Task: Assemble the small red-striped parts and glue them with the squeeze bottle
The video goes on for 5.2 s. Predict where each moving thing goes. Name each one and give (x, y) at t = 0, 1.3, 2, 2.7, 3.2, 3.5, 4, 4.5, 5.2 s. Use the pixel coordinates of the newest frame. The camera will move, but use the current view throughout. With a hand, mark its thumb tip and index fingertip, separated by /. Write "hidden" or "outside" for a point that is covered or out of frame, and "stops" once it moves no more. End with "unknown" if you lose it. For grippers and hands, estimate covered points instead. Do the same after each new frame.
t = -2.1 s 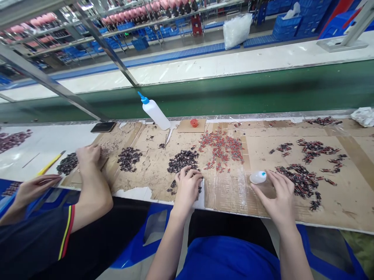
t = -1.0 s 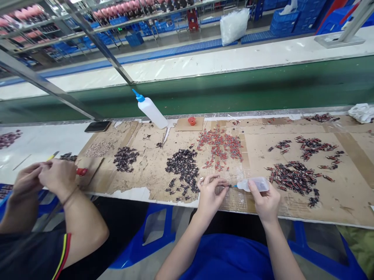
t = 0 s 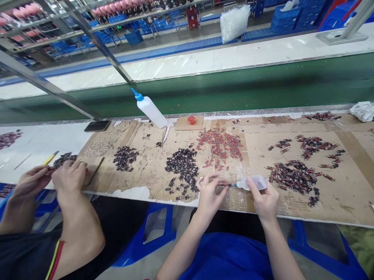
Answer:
small squeeze bottle with blue tip: (252, 183) (252, 171) (252, 171) (252, 171) (252, 171) (252, 171) (252, 171) (252, 171) (262, 177)
small black part: (230, 185) (228, 185) (228, 185) (232, 188) (235, 187) (235, 188) (238, 191) hidden hidden
left hand: (225, 187)/(227, 184) (222, 171)/(230, 172) (227, 186)/(230, 182) (231, 188)/(235, 189) (234, 190)/(237, 189) (233, 191)/(237, 190) (237, 193)/(242, 193) (199, 170)/(205, 170) (225, 183)/(227, 186)
right hand: (248, 179)/(248, 183) (242, 192)/(248, 190) (240, 188)/(237, 187) (235, 191)/(231, 191) (237, 190)/(234, 191) (238, 191)/(234, 193) (241, 194)/(238, 194) (267, 181)/(277, 170) (256, 181)/(261, 178)

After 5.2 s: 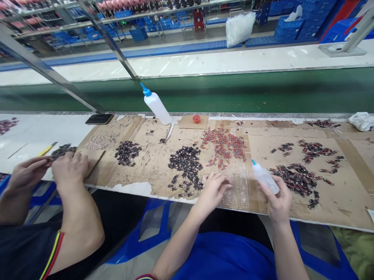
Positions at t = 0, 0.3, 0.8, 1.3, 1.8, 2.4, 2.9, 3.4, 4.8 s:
small squeeze bottle with blue tip: (265, 178) (271, 182) (253, 187) (248, 185) (248, 184) (264, 171) (256, 167) (240, 172) (240, 172)
small black part: hidden hidden (228, 185) (228, 185) (228, 185) (227, 185) (227, 185) (228, 185) (236, 185)
left hand: (228, 182)/(230, 186) (228, 183)/(227, 183) (224, 185)/(228, 181) (224, 185)/(227, 182) (225, 185)/(227, 182) (220, 179)/(221, 175) (205, 166)/(209, 167) (226, 180)/(231, 181) (232, 187)/(236, 185)
right hand: (260, 182)/(264, 179) (273, 181)/(270, 184) (250, 183)/(251, 188) (246, 182)/(250, 193) (246, 182)/(250, 193) (256, 176)/(268, 173) (247, 173)/(264, 160) (233, 184)/(238, 175) (238, 187)/(236, 188)

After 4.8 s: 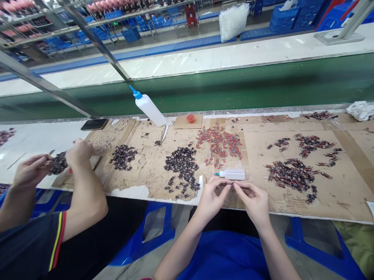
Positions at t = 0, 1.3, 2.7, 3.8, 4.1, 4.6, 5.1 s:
small squeeze bottle with blue tip: (232, 174) (232, 173) (247, 179) (255, 168) stops
left hand: (229, 185)/(233, 183) (197, 181)/(201, 183) (223, 180)/(225, 178) (214, 174)/(216, 170) (205, 162)/(207, 163) (216, 171)/(220, 173) (224, 176)/(226, 173)
right hand: (234, 186)/(233, 186) (234, 178)/(235, 170) (246, 175)/(250, 182) (246, 172)/(262, 170) (245, 175)/(270, 162) (232, 184)/(230, 177) (232, 177)/(229, 175)

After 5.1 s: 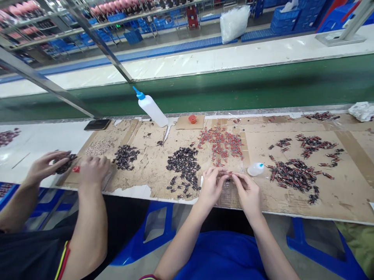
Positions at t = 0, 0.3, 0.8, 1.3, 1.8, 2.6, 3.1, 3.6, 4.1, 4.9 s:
small squeeze bottle with blue tip: (255, 169) (255, 169) (255, 169) (255, 169) (255, 169) (255, 169) (262, 172) (273, 181) (248, 183) (246, 183)
small black part: (228, 180) (228, 180) (231, 182) (235, 183) (234, 182) hidden hidden hidden hidden hidden
small red-striped part: (230, 173) (235, 176) (235, 179) (237, 182) (236, 182) hidden hidden hidden hidden hidden
left hand: (226, 176)/(227, 173) (225, 181)/(228, 179) (228, 182)/(233, 182) (234, 184)/(237, 184) (233, 184)/(235, 183) (215, 186)/(218, 182) (202, 183)/(208, 186) (227, 185)/(230, 185) (221, 187)/(224, 181) (222, 187)/(224, 184)
right hand: (233, 178)/(230, 176) (236, 182)/(233, 180) (234, 184)/(232, 182) (237, 186)/(234, 184) (237, 186)/(233, 183) (275, 180)/(282, 169) (252, 175)/(262, 172) (275, 181)/(273, 179) (245, 179)/(246, 184) (242, 179)/(244, 186)

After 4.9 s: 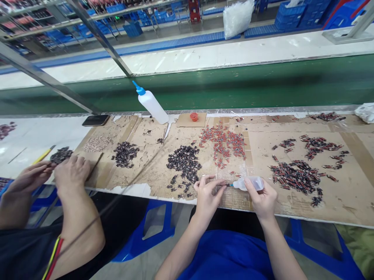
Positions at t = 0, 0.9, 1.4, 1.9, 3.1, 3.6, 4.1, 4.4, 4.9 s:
small squeeze bottle with blue tip: (248, 184) (254, 163) (255, 164) (255, 164) (255, 164) (255, 164) (255, 164) (261, 167) (274, 180)
small black part: (227, 185) (227, 185) (227, 185) (227, 185) (231, 186) (250, 189) hidden hidden hidden
small red-striped part: hidden hidden hidden (235, 178) (234, 186) (253, 188) hidden hidden hidden
right hand: (245, 179)/(246, 187) (248, 168)/(260, 160) (239, 176)/(237, 175) (237, 182)/(232, 180) (234, 189)/(232, 189) (257, 189)/(257, 188) (252, 172)/(262, 161) (250, 169)/(259, 166) (271, 177)/(270, 176)

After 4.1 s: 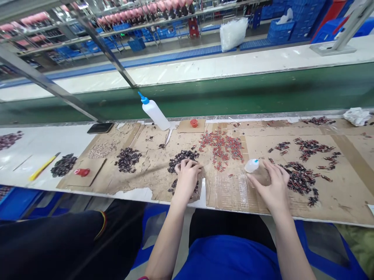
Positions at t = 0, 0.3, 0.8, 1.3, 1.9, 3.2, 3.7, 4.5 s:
small squeeze bottle with blue tip: (252, 166) (258, 169) (271, 181) (251, 179) (247, 180) (258, 170) stops
left hand: (199, 167)/(204, 170) (205, 170)/(209, 172) (221, 185)/(227, 185) (225, 184)/(227, 184) (225, 184)/(227, 184) (228, 176)/(230, 178) (232, 181)/(237, 179) (229, 183)/(234, 182)
right hand: (250, 174)/(259, 163) (248, 171)/(257, 169) (267, 178)/(267, 177) (248, 175)/(248, 180) (244, 177)/(244, 182) (250, 173)/(267, 166) (244, 179)/(241, 179) (237, 185)/(236, 183)

